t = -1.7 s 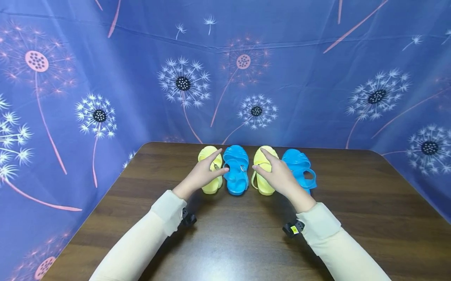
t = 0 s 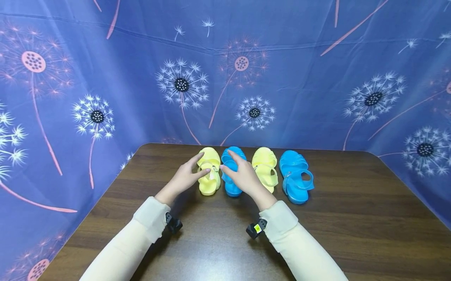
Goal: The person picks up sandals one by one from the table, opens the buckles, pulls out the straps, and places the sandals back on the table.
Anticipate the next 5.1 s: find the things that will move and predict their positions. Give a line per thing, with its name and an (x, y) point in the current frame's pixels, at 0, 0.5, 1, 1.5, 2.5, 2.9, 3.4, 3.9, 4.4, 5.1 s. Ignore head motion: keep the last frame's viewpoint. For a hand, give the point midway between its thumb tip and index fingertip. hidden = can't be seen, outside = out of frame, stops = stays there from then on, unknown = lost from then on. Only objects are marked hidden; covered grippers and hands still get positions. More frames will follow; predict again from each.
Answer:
left hand: (210, 161) (208, 161) (205, 163) (204, 164) (208, 171) stops
right hand: (228, 157) (224, 158) (219, 162) (218, 165) (222, 173) (220, 173) (215, 168) (211, 168) (212, 171) (218, 174)

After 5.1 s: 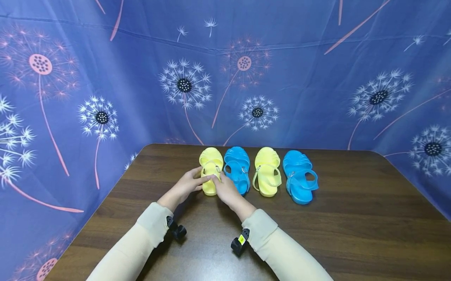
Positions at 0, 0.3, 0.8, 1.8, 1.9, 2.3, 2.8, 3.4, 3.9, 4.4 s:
yellow sandal: (211, 170) (211, 170) (211, 171) (211, 172) (211, 172) (210, 174) (209, 176) (210, 179) stops
left hand: (210, 172) (210, 173) (211, 174) (211, 176) (211, 176) (211, 178) (210, 180) (211, 184) (211, 185) unknown
right hand: (221, 174) (220, 174) (219, 175) (219, 177) (219, 177) (217, 179) (218, 181) (219, 185) stops

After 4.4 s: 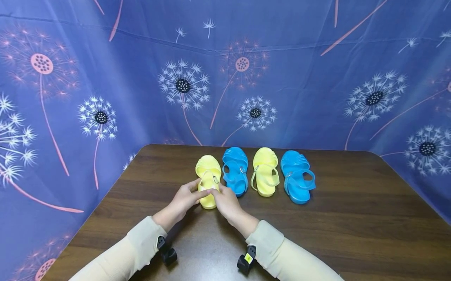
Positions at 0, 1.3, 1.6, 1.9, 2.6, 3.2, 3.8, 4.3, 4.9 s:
yellow sandal: (208, 180) (208, 184) (208, 185) (209, 186) (208, 189) (208, 189) (208, 191) stops
right hand: (217, 186) (218, 191) (218, 192) (218, 194) (217, 196) (217, 197) (218, 199) stops

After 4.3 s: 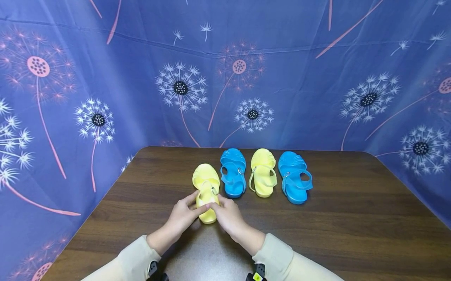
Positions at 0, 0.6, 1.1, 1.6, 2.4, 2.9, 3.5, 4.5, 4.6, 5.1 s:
yellow sandal: (206, 192) (206, 194) (206, 198) (206, 199) stops
left hand: (208, 199) (207, 202) (206, 205) (207, 208) (214, 194) (222, 200) (219, 203) (218, 202) (218, 202) (222, 200)
right hand: (216, 200) (215, 202) (215, 207) (215, 209) (222, 208) (222, 212) (223, 213) (222, 208) stops

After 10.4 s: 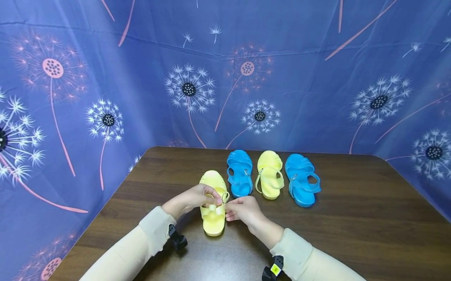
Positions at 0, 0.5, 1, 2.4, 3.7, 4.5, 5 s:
right hand: (228, 209) (229, 208) (228, 203) (233, 199) (224, 206) stops

